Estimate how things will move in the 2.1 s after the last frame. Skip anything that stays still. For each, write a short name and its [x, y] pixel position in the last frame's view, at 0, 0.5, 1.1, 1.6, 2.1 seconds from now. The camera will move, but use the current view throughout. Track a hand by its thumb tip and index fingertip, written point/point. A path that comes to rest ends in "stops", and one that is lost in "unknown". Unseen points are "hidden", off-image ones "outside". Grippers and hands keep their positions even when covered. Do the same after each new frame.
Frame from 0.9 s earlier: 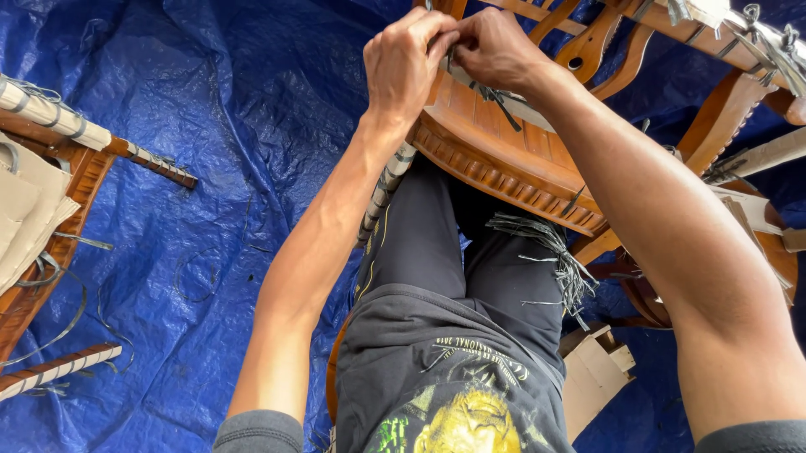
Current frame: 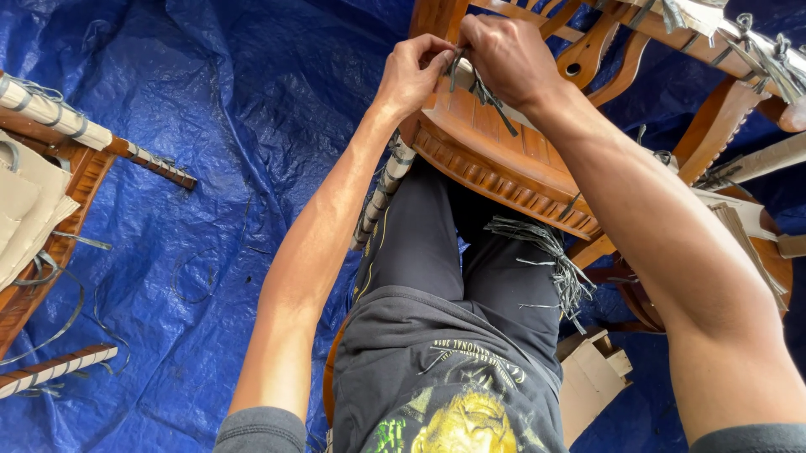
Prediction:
left hand: [450, 51]/[454, 50] [427, 70]/[425, 85] [440, 71]/[436, 84] [442, 75]/[436, 87] [437, 69]/[435, 82]
right hand: [471, 41]/[474, 41] [513, 27]/[496, 24] [471, 36]/[499, 51] [459, 46]/[462, 48] [461, 40]/[463, 41]

